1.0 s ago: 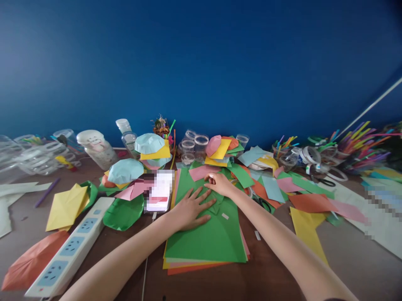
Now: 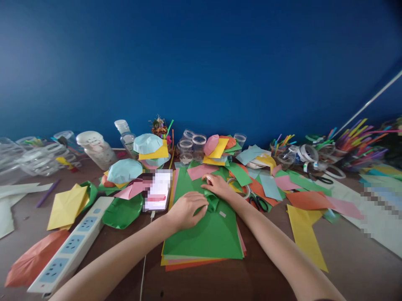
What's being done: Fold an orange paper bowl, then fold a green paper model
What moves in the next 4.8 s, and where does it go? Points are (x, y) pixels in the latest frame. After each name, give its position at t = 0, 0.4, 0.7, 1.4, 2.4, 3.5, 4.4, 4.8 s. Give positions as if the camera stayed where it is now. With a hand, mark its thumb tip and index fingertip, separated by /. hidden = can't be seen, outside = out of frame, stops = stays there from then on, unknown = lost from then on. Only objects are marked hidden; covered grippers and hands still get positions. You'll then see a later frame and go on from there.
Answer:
small folded green paper model: (211, 201) (213, 202) (213, 201) (212, 201) (204, 197) (211, 199) stops
left hand: (206, 209)/(208, 211) (209, 202)/(212, 199) (212, 213)/(217, 199) (215, 225)/(222, 207) (209, 206)/(204, 186) (210, 216)/(215, 206) (207, 206)/(211, 200) (207, 208)/(212, 189)
right hand: (201, 187)/(202, 181) (202, 186)/(201, 181) (202, 187)/(202, 181) (208, 184)/(208, 181) (203, 184)/(204, 181) (211, 188)/(208, 183) (219, 191)/(214, 189) (216, 192)/(211, 191)

